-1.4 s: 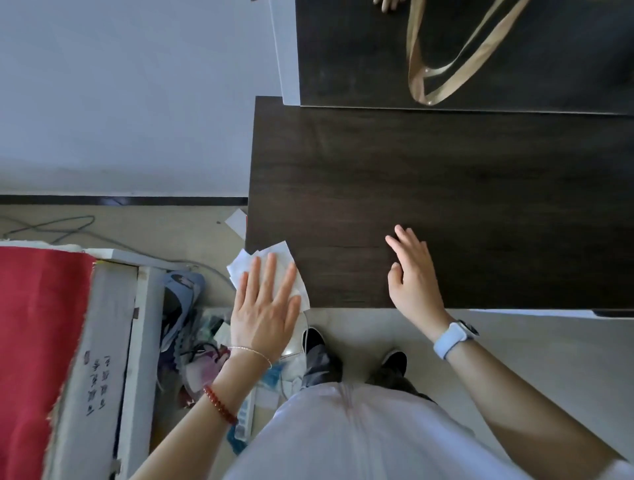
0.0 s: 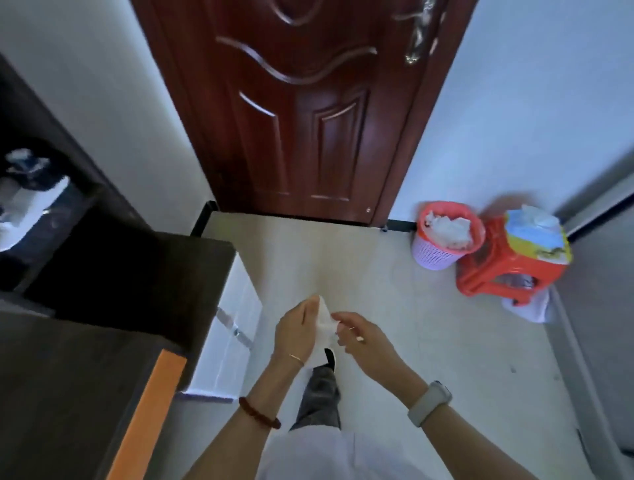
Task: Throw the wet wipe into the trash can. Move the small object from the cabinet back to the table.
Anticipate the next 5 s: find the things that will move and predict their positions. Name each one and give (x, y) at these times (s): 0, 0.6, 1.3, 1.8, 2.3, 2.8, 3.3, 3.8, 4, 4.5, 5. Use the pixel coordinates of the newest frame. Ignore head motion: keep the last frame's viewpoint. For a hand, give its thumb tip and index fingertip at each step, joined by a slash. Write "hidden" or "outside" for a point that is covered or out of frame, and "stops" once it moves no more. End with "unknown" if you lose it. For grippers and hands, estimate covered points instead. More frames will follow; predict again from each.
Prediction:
white wet wipe: (323, 327) (440, 203) (483, 182) (490, 157) hidden hidden hidden hidden hidden hidden hidden
dark glass ink bottle: (33, 170) (33, 170) (33, 170) (33, 170) (33, 170) (33, 170) (33, 170) (29, 173) (32, 174) (37, 317) outside
small clear bottle with black cap: hidden hidden hidden hidden hidden outside outside (4, 217) (9, 221) outside outside
left hand: (315, 296)/(324, 318) (431, 198)/(438, 194) (464, 179)/(460, 170) (451, 153)/(442, 148) (330, 166)/(317, 168) (179, 305)/(154, 304) (26, 205)/outside (11, 217)/outside (29, 221)/outside (10, 409)/outside outside
right hand: (335, 324)/(327, 316) (446, 217)/(450, 211) (491, 193)/(492, 195) (478, 159)/(473, 160) (379, 133)/(368, 146) (227, 199)/(213, 201) (45, 163)/(7, 130) (38, 182)/(0, 160) (38, 188)/(13, 164) (65, 331)/(19, 329) outside

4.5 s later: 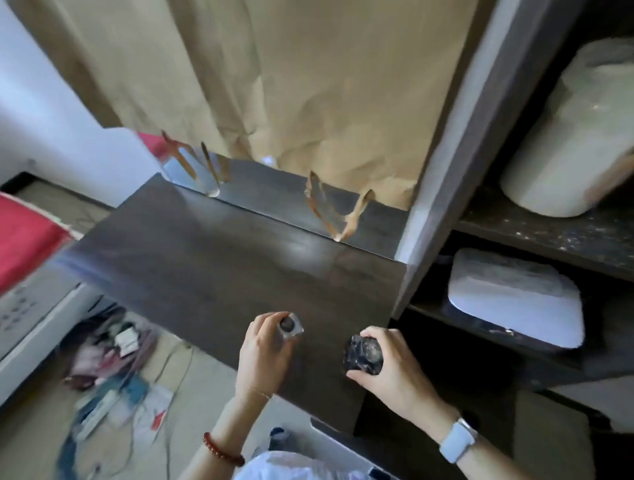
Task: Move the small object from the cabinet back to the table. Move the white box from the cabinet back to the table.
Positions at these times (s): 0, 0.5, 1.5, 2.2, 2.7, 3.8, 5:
dark glass ink bottle: (364, 354) (193, 234) (158, 190) stops
small clear bottle with black cap: (289, 326) (126, 226) (142, 217) (344, 289) (374, 282) (384, 274) (384, 274)
small clear plastic case: (513, 274) (513, 274) (513, 274) (513, 274) (513, 274) (497, 277) (436, 416)
left hand: (296, 336)/(289, 318) (131, 230)/(125, 220) (144, 221)/(141, 209) (345, 295)/(350, 279) (371, 286)/(376, 273) (424, 280)/(427, 235) (416, 292)/(414, 253)
right hand: (347, 378)/(357, 337) (177, 238)/(193, 211) (188, 217)/(195, 203) (412, 319)/(423, 308) (403, 357)/(420, 311) (503, 296)/(521, 266) (432, 437)/(455, 410)

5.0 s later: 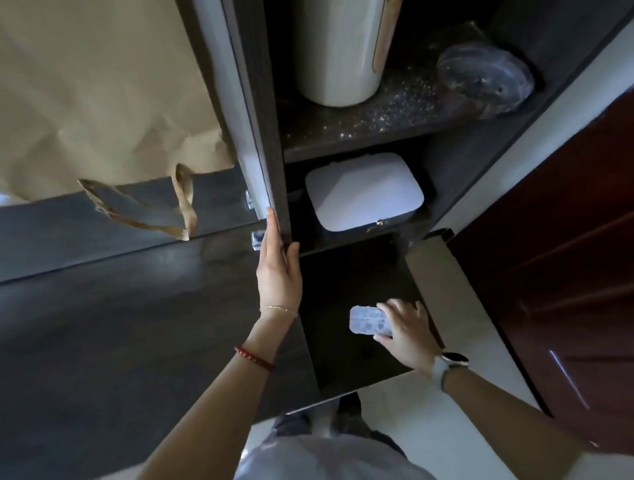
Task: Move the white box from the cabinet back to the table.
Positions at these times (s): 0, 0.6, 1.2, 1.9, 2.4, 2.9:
white lidded box: (364, 192) (364, 192) (372, 193) (391, 243) (207, 318) (95, 308)
left hand: (293, 240)/(267, 205) (285, 250)/(264, 221) (342, 244)/(321, 219) (353, 279)/(321, 242) (172, 357)/(143, 326) (63, 344)/(56, 326)
right hand: (376, 338)/(378, 305) (372, 330)/(363, 303) (410, 194)/(419, 169) (420, 266)/(439, 243) (253, 335)/(270, 307) (143, 316)/(153, 293)

